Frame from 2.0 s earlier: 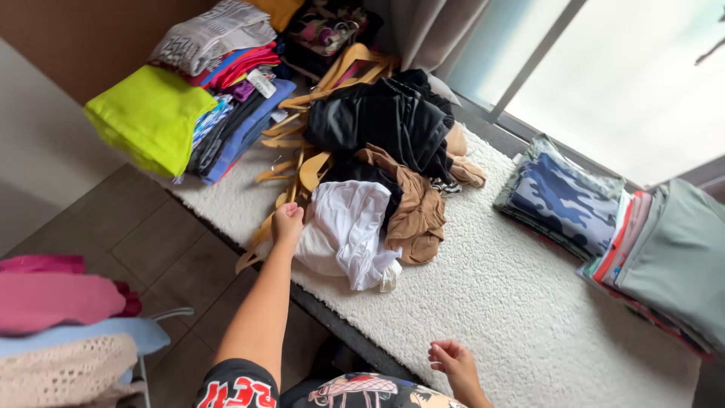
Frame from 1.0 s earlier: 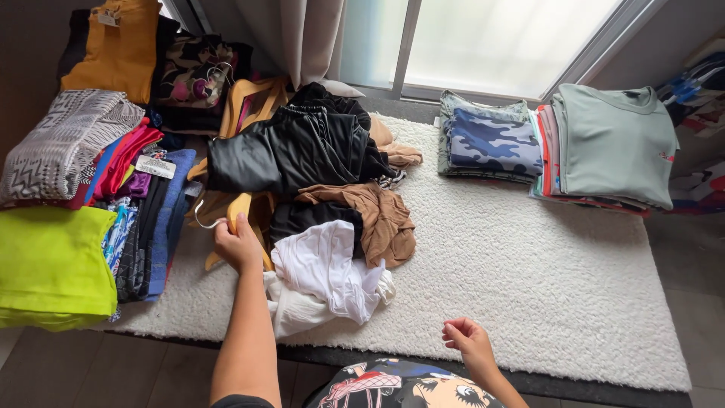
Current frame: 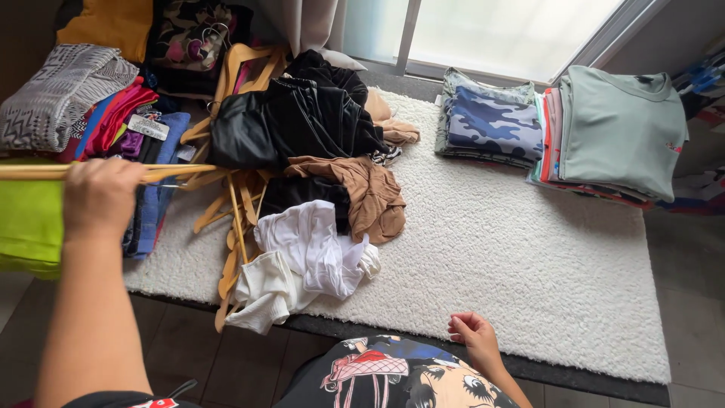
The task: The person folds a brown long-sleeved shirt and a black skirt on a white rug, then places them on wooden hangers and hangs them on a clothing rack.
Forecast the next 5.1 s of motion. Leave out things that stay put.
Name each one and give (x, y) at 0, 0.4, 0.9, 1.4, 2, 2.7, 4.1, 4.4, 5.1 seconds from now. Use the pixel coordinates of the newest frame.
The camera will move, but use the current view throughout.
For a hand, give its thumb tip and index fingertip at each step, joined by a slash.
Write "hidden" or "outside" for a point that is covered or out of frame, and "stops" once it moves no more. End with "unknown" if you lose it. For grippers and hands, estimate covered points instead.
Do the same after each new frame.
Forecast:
wooden hanger: (96, 171) (197, 241) (507, 259) (535, 264) (608, 302) stops
brown jumpsuit: (368, 195) (368, 195) (368, 195) (369, 187) (437, 229) (500, 273) (585, 225) (497, 259) (497, 257)
left hand: (135, 171)/(146, 170) (219, 246)/(217, 225) (445, 242)/(437, 218) (382, 207)/(375, 204) (461, 283)/(458, 270) (398, 258)/(400, 255) (297, 153)/(298, 152) (314, 225)/(318, 222) (376, 285)/(367, 279)
right hand: (454, 319)/(452, 319) (462, 305)/(470, 285) (535, 278)/(538, 273) (550, 262)/(564, 250) (500, 280)/(490, 279) (608, 275)/(579, 277) unknown

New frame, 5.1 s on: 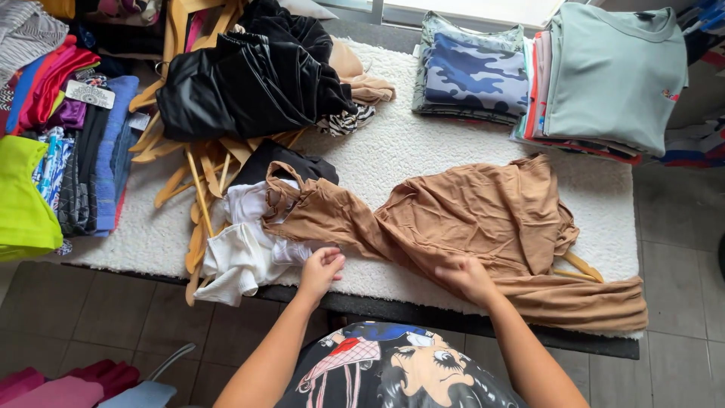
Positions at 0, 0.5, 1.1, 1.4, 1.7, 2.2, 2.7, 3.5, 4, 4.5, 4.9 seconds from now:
wooden hanger: (578, 265) (578, 265) (578, 265) (578, 265) (578, 265) (578, 265) (578, 265) (541, 251) (569, 228) (476, 221) (369, 212)
brown jumpsuit: (464, 227) (468, 253) (484, 254) (481, 251) (481, 251) (488, 256) (510, 257) (385, 259) (414, 247) (409, 247) (401, 254)
left hand: (344, 257)/(337, 251) (360, 254)/(356, 246) (366, 301)/(366, 297) (361, 277)/(362, 271) (348, 270)/(354, 272) (333, 275)/(339, 280) (425, 324)/(429, 277) (82, 286)/(91, 284) (345, 280)/(347, 267) (351, 302)/(352, 265) (295, 244)/(299, 228)
right hand: (435, 276)/(436, 276) (471, 360)/(473, 354) (411, 278)/(396, 276) (429, 298)/(434, 278) (443, 315)/(456, 294) (480, 327)/(480, 292) (437, 317)/(412, 299) (544, 258)/(546, 243) (592, 239)/(595, 240) unknown

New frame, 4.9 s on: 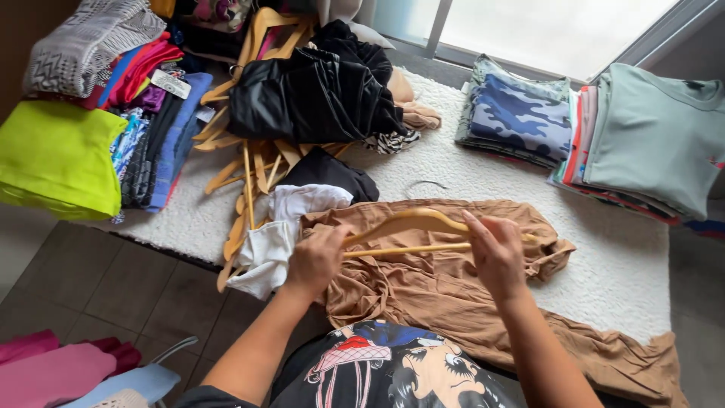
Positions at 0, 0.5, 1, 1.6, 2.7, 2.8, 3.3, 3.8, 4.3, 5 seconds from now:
wooden hanger: (417, 227) (262, 159) (255, 153) stops
brown jumpsuit: (436, 278) (436, 278) (440, 276) (500, 268) (490, 252) (495, 256) (488, 255) (474, 264) (462, 295) (552, 179)
left hand: (341, 246)/(346, 231) (232, 197)/(224, 185) (328, 295)/(298, 286) (353, 245)/(353, 239) (412, 279)/(420, 269) (385, 250)/(391, 246) (333, 221)/(334, 201) (415, 280)/(417, 284) (350, 336)/(352, 338) (358, 100)/(371, 86)
right hand: (470, 232)/(468, 215) (530, 289)/(540, 286) (570, 254)/(556, 263) (724, 251)/(705, 242) (582, 350)/(591, 344) (616, 371)/(610, 360) outside outside outside outside

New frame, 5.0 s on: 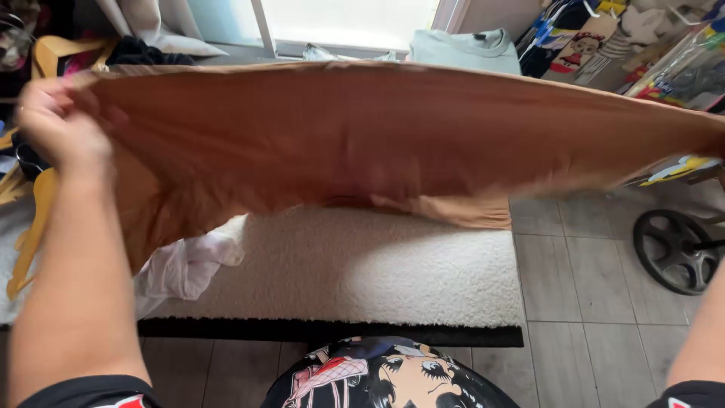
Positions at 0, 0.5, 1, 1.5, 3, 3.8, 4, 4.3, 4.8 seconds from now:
brown jumpsuit: (357, 142) (381, 186) (355, 226) (352, 244) (348, 234) stops
left hand: (85, 107)/(86, 88) (148, 186)/(155, 180) (185, 274)/(191, 269) (178, 311)/(189, 294) (384, 289)/(386, 255) (387, 262)/(387, 226) (352, 234)/(345, 203) (309, 216)/(294, 190) (325, 284)/(316, 248)
right hand: (714, 141)/(693, 130) (672, 260)/(661, 231) (610, 323)/(594, 298) (598, 371)/(581, 342) (385, 283)/(389, 254) (388, 253)/(392, 221) (406, 233)/(418, 200) (416, 213)/(434, 187) (413, 280)/(423, 246)

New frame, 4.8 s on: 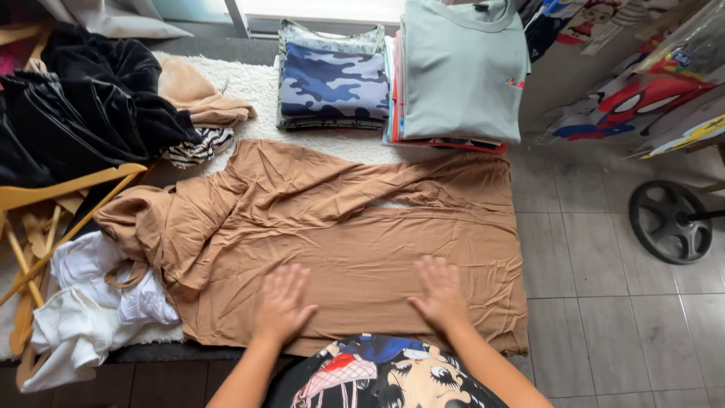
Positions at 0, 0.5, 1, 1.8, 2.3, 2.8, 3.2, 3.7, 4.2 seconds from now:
left hand: (315, 306)/(303, 268) (209, 322)/(179, 317) (178, 326)/(188, 338) (173, 328)/(167, 340) (350, 313)/(348, 292) (266, 305)/(244, 273) (259, 248)/(252, 237) (285, 161)/(286, 139) (248, 122)/(247, 125)
right hand: (409, 296)/(419, 261) (529, 326)/(509, 334) (538, 344)/(539, 340) (554, 364)/(557, 362) (416, 302)/(420, 283) (471, 298)/(497, 273) (489, 242)/(500, 227) (407, 162)/(404, 157) (441, 174)/(452, 190)

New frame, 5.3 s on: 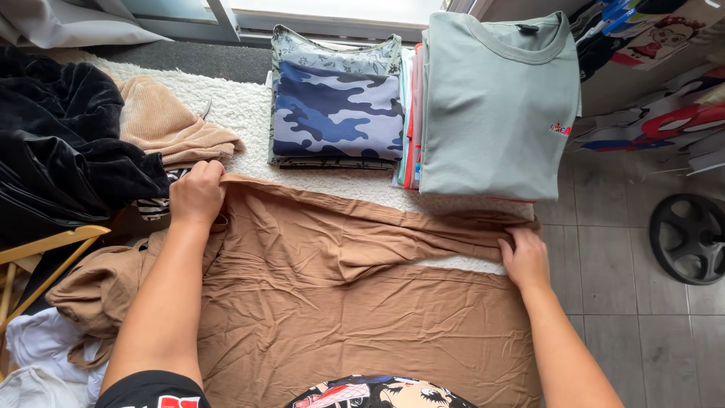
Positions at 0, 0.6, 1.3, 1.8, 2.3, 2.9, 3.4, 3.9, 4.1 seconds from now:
brown jumpsuit: (346, 289) (341, 284) (344, 274) (350, 325) (356, 346) (356, 336) (350, 343) (344, 352) (344, 352)
left hand: (224, 172)/(216, 177) (190, 166)/(188, 172) (160, 169)/(166, 172) (146, 334)/(160, 327) (150, 396)/(158, 389) (180, 399)/(186, 388) (174, 407)/outside (336, 399)/(332, 363) (255, 378)/(231, 347)
right hand: (499, 239)/(507, 230) (561, 247)/(559, 245) outside/(710, 180) outside/(682, 371) outside outside outside/(553, 396) (379, 391)/(383, 357) (444, 376)/(466, 346)

